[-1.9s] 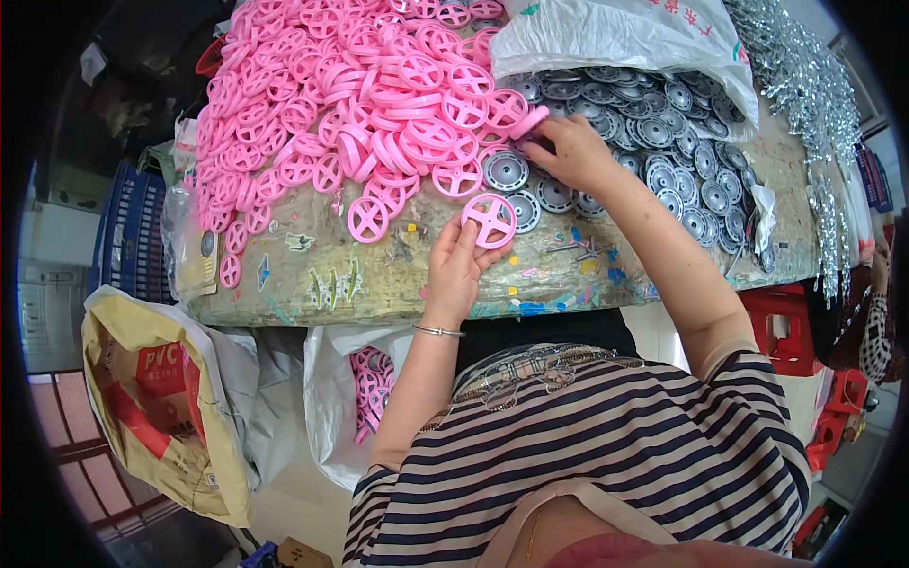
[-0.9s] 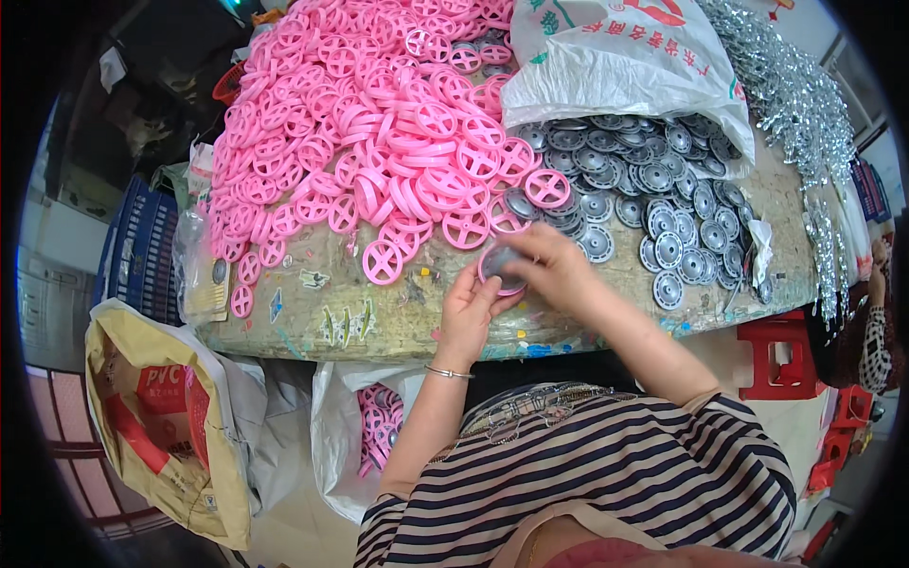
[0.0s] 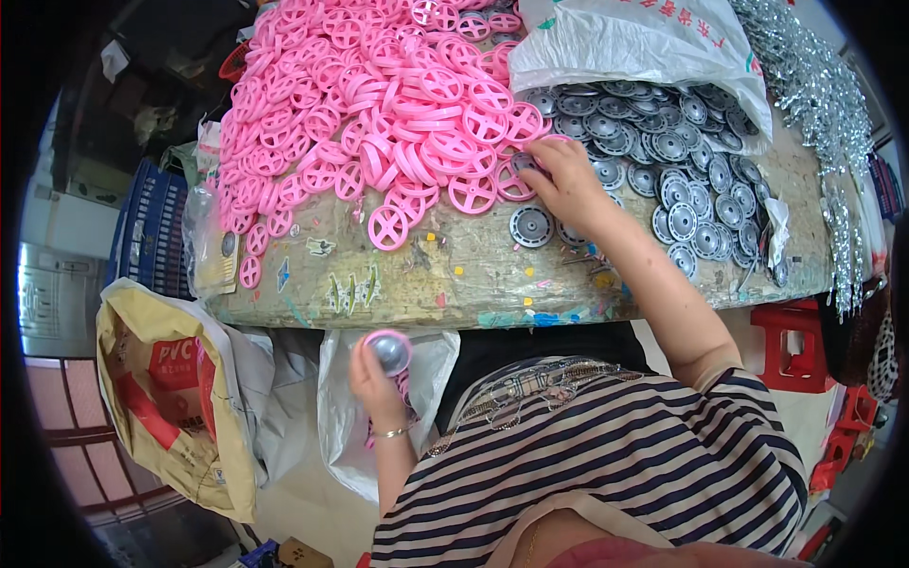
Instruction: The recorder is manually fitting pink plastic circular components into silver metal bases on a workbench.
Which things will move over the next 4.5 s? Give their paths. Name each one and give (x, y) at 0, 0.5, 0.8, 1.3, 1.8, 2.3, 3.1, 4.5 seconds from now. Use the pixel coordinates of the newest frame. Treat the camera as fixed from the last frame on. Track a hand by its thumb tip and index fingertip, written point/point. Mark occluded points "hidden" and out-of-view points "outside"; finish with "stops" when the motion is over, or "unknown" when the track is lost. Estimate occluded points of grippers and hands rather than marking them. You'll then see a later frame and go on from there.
pink plastic wheel: (472, 190) (475, 183) (485, 269) (482, 255) (481, 261) (494, 264) (489, 267) (477, 274)
silver hubcap disc: hidden hidden (530, 159) (541, 146) (482, 261) (492, 264) (489, 268) hidden
left hand: (371, 347)/(373, 334) (401, 334)/(400, 318) (477, 268)/(465, 242) (469, 260)/(479, 242) (460, 264)/(477, 247) (482, 273)/(489, 248) (498, 283)/(487, 248) (469, 280)/(475, 256)
right hand: (524, 176)/(527, 156) (490, 206)/(490, 191) (503, 249)/(503, 248) (539, 149)/(539, 139) (506, 284)/(483, 254) (505, 268)/(503, 250) (501, 267)/(497, 256) (498, 290)/(486, 271)

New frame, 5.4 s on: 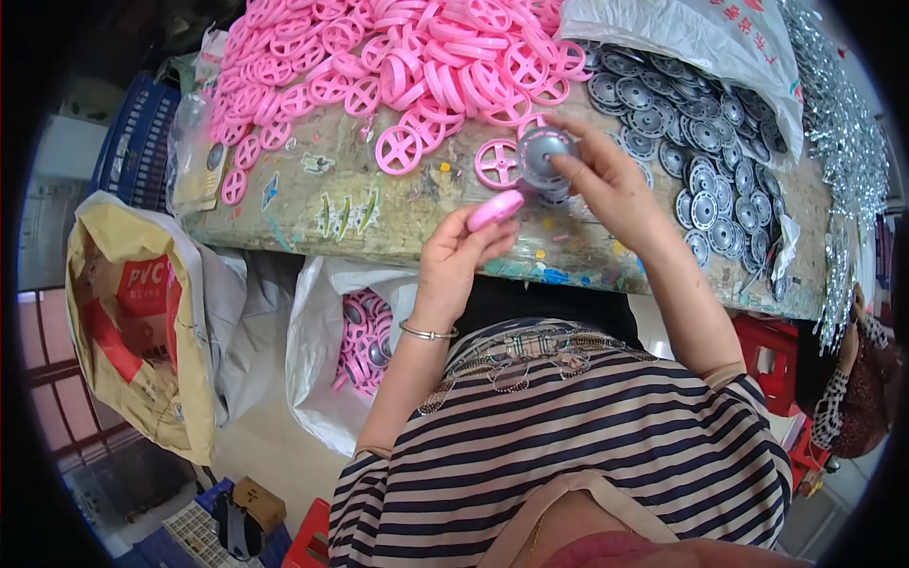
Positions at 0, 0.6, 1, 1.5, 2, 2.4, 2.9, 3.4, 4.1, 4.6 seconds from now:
pink plastic wheel: (494, 212) (496, 212) (496, 227) (490, 244) (357, 336) hidden hidden hidden hidden hidden
silver hubcap disc: (547, 156) (499, 213) (496, 230) (490, 254) hidden hidden hidden hidden hidden hidden
pink plastic wheel: (498, 163) (498, 163) (498, 163) (498, 163) (498, 163) (490, 217) (496, 211) (499, 207) (416, 258) hidden
silver hubcap disc: (572, 171) (572, 171) (572, 171) (572, 171) (572, 171) (572, 171) (588, 140) (503, 206) (419, 259) hidden
left hand: (488, 224)/(494, 206) (495, 231)/(469, 183) (488, 239)/(476, 200) (473, 239)/(472, 220) (355, 327)/(347, 318) (455, 227)/(445, 200) (483, 212)/(494, 196) (490, 217)/(490, 189) (398, 251)/(400, 232) (378, 273)/(372, 252)
right hand: (559, 159)/(550, 120) (513, 213)/(506, 170) (499, 228)/(497, 216) (495, 239)/(490, 224) (531, 186)/(530, 164) (507, 212)/(517, 212) (575, 159)/(578, 127) (512, 198)/(514, 175) (532, 150)/(538, 131) (550, 141)/(554, 149)

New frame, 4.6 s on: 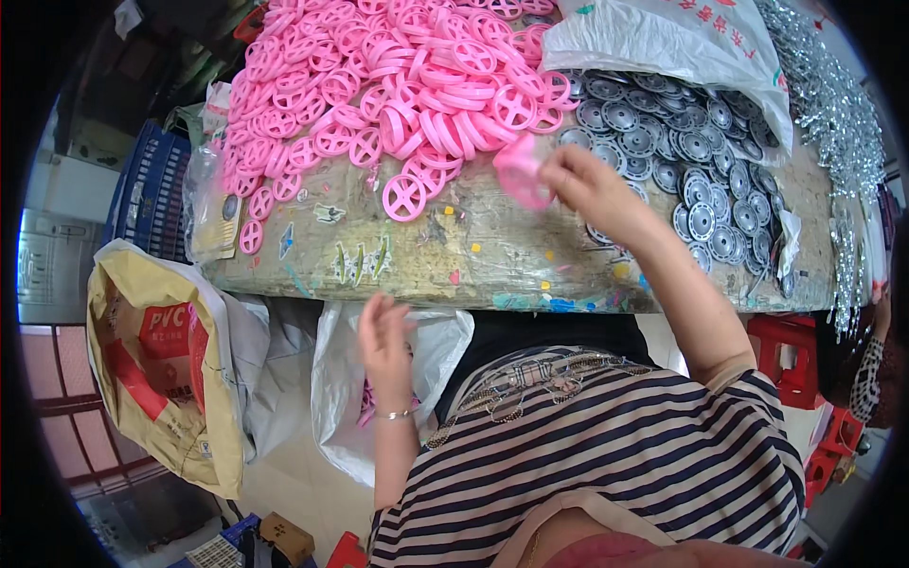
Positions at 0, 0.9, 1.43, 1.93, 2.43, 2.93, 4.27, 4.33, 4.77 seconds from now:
pink plastic wheel: (523, 170) (498, 234) (508, 241) (513, 247) (393, 360) hidden hidden hidden hidden
silver hubcap disc: (575, 143) (532, 190) (509, 242) (513, 250) (395, 360) hidden hidden hidden hidden
pink plastic wheel: hidden (524, 173) (524, 173) (524, 173) (529, 160) (510, 240) (506, 238) (506, 239) (490, 251)
silver hubcap disc: hidden (604, 158) (604, 158) (604, 158) (604, 158) (598, 160) (508, 238) (509, 239) (493, 251)
left hand: (393, 315)/(386, 295) (491, 239)/(494, 219) (504, 252)/(504, 222) (502, 252)/(504, 226) (357, 348)/(353, 340) (501, 239)/(504, 222) (503, 251)/(504, 220) (502, 252)/(504, 221) (475, 258)/(480, 234)
right hand: (541, 177)/(546, 184) (545, 181)/(535, 151) (524, 235)/(514, 205) (520, 249)/(518, 234) (521, 176)/(529, 141) (574, 185)/(576, 172) (512, 245)/(514, 224) (512, 244)/(511, 226) (506, 241)/(501, 232)

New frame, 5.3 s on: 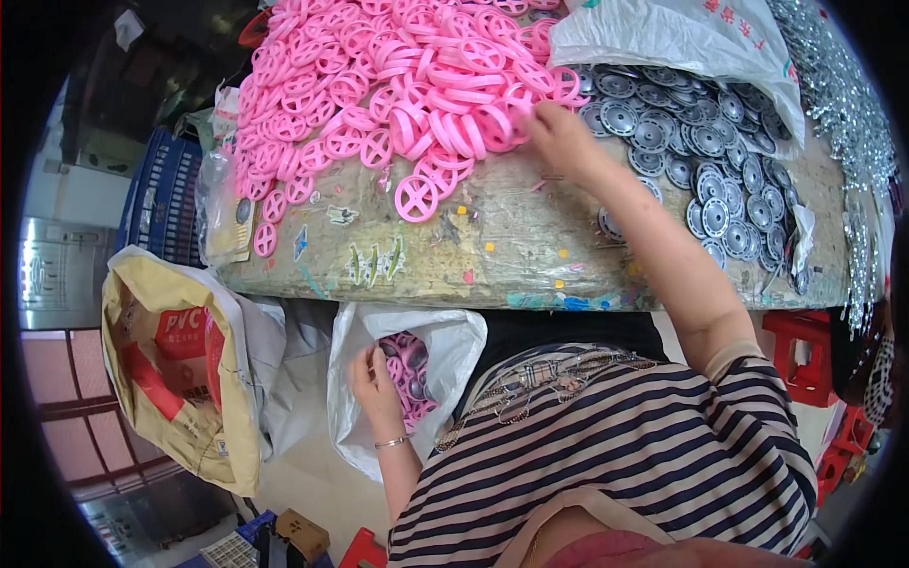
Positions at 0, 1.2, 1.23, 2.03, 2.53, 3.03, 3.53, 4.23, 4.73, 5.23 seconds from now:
pink plastic wheel: (523, 119) (503, 253) (502, 254) (517, 271) (506, 270) (391, 358) hidden hidden hidden hidden
silver hubcap disc: hidden (584, 150) (580, 154) (516, 275) (505, 275) (392, 359) hidden hidden hidden hidden
pink plastic wheel: hidden hidden hidden hidden hidden (520, 115) (532, 116) (499, 264) (506, 255) (508, 276)
silver hubcap disc: hidden hidden hidden hidden hidden hidden hidden (610, 112) (517, 241) (508, 279)
left hand: (377, 353)/(374, 347) (503, 256)/(496, 232) (501, 255)/(495, 232) (502, 273)/(511, 249) (518, 276)/(504, 244) (395, 361)/(380, 344) (439, 317)/(426, 291) (485, 260)/(496, 245) (493, 262)/(494, 237) (490, 283)/(490, 258)
right hand: (518, 125)/(529, 123) (587, 160)/(583, 144) (581, 163)/(575, 150) (516, 267)/(516, 253) (509, 273)/(500, 265) (517, 142)/(524, 97) (544, 125)/(546, 126) (606, 117)/(624, 98) (526, 237)/(509, 206) (517, 275)/(516, 249)

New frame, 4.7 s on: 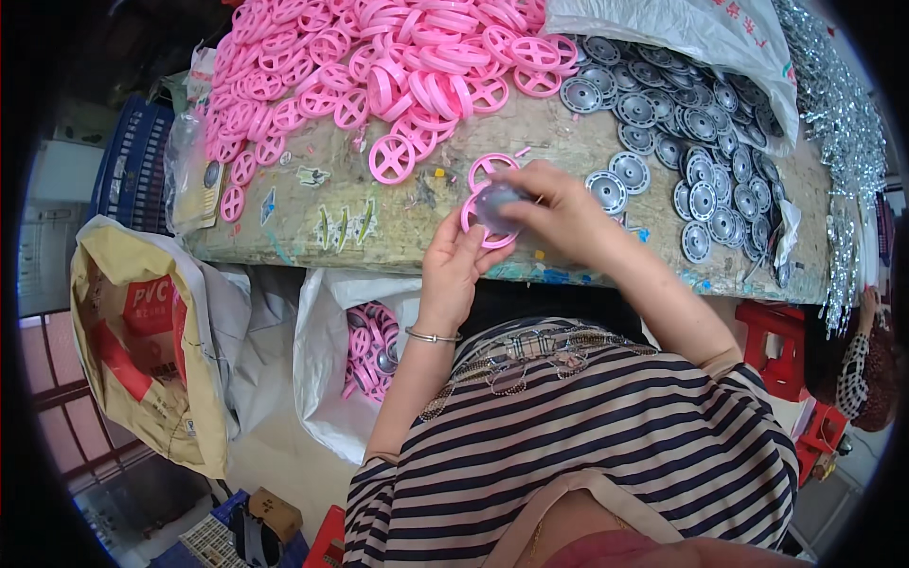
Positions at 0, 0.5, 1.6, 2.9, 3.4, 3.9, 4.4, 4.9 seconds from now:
pink plastic wheel: (493, 173) (493, 173) (480, 224) (484, 217) hidden hidden hidden hidden
pink plastic wheel: (489, 220) (489, 242) hidden hidden hidden hidden hidden hidden
silver hubcap disc: (501, 206) (490, 245) hidden hidden hidden hidden hidden hidden
silver hubcap disc: hidden hidden (611, 103) (486, 220) hidden hidden hidden hidden
pink plastic wheel: hidden hidden (534, 78) (534, 78) (523, 83) (510, 203) (507, 202) (502, 199)
silver hubcap disc: (605, 193) (605, 193) (605, 193) (605, 193) (603, 190) (601, 188) (516, 196) (520, 185)
left hand: (475, 227)/(477, 201) (470, 248)/(471, 222) (472, 220)/(477, 212) (467, 223)/(473, 196) (348, 319)/(344, 311) (499, 206)/(503, 190) (486, 201)/(502, 197) (473, 196)/(495, 191)
right hand: (512, 202)/(496, 168) (499, 241)/(499, 215) (593, 111)/(601, 88) (488, 205)/(489, 194) (496, 80)/(501, 94) (589, 200)/(594, 170) (552, 204)/(534, 178) (534, 185)/(525, 158)

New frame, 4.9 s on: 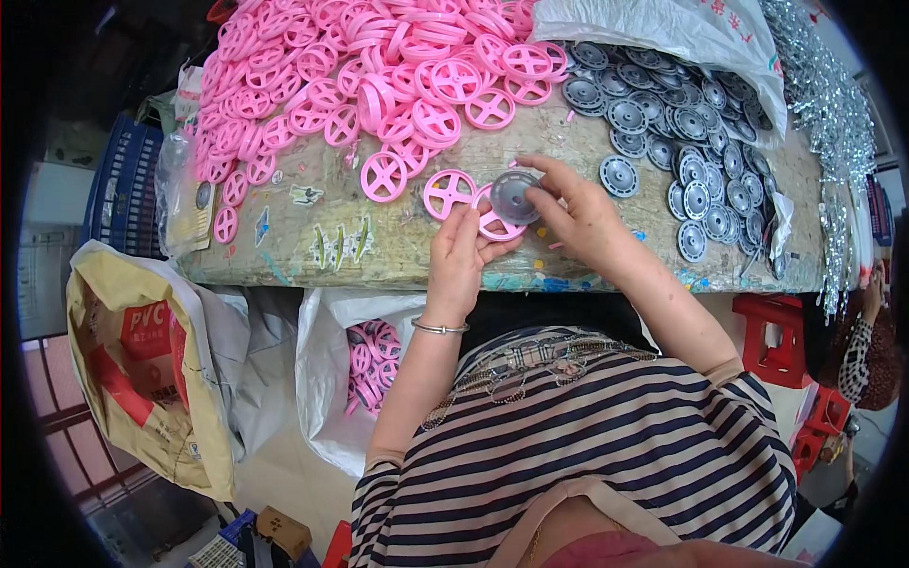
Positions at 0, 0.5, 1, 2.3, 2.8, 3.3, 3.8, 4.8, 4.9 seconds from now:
pink plastic wheel: (500, 212) (508, 220) (378, 340) hidden hidden hidden hidden hidden hidden
silver hubcap disc: (517, 196) (508, 221) (377, 341) hidden hidden hidden hidden hidden hidden
pink plastic wheel: (450, 195) (450, 195) (449, 195) (485, 207) (487, 220) (392, 283) hidden hidden hidden
silver hubcap disc: (629, 141) (629, 141) (629, 141) (496, 207) (487, 223) (396, 285) hidden hidden hidden
pink plastic wheel: (490, 108) (490, 108) (490, 108) (490, 108) (490, 108) (493, 108) (472, 218) (497, 213) (498, 214)
left hand: (469, 209)/(492, 203) (491, 223)/(501, 204) (361, 336)/(361, 328) (491, 232)/(464, 187) (476, 223)/(470, 197) (376, 282)/(375, 265) (431, 251)/(427, 221) (483, 218)/(488, 193) (483, 220)/(488, 194)
right hand: (531, 196)/(520, 168) (516, 221)/(512, 206) (451, 217)/(444, 164) (513, 204)/(500, 172) (494, 222)/(492, 203) (498, 137)/(494, 112) (476, 241)/(482, 221) (499, 204)/(502, 180) (498, 204)/(504, 181)

